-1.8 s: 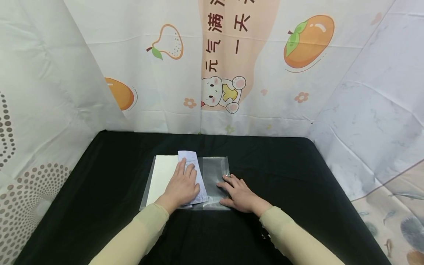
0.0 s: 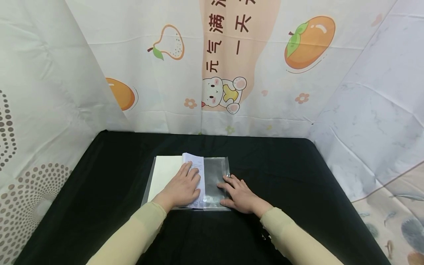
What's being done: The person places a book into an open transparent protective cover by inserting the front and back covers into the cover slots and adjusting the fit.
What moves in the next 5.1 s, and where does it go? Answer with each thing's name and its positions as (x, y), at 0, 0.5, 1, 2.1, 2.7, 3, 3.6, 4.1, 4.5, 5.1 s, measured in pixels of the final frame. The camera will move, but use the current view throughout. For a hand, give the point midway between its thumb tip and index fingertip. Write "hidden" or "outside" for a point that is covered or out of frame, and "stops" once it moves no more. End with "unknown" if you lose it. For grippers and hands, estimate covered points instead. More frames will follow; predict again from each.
left hand: (201, 185) (201, 186) (202, 187) (202, 185) (202, 185) (202, 184) (201, 184) (200, 190) (200, 198) (200, 197)

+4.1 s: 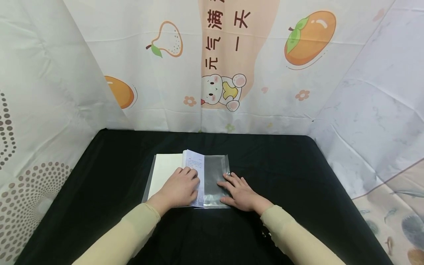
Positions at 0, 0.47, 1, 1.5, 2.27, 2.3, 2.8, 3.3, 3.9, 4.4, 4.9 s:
left hand: (200, 187) (200, 195) (200, 195) (202, 195) (202, 195) (203, 196) (202, 193) (197, 183) (191, 182) (191, 189) unknown

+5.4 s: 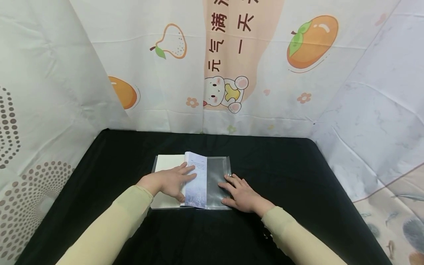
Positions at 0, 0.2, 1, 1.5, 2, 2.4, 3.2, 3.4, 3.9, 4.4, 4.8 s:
left hand: (195, 188) (197, 184) (197, 189) (198, 188) (199, 183) (200, 180) stops

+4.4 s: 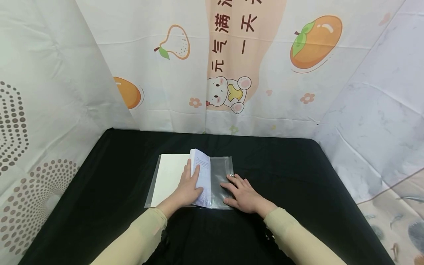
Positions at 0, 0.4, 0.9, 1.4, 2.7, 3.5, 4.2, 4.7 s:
left hand: (203, 178) (203, 178) (205, 177) (201, 170) (199, 182) (200, 184) stops

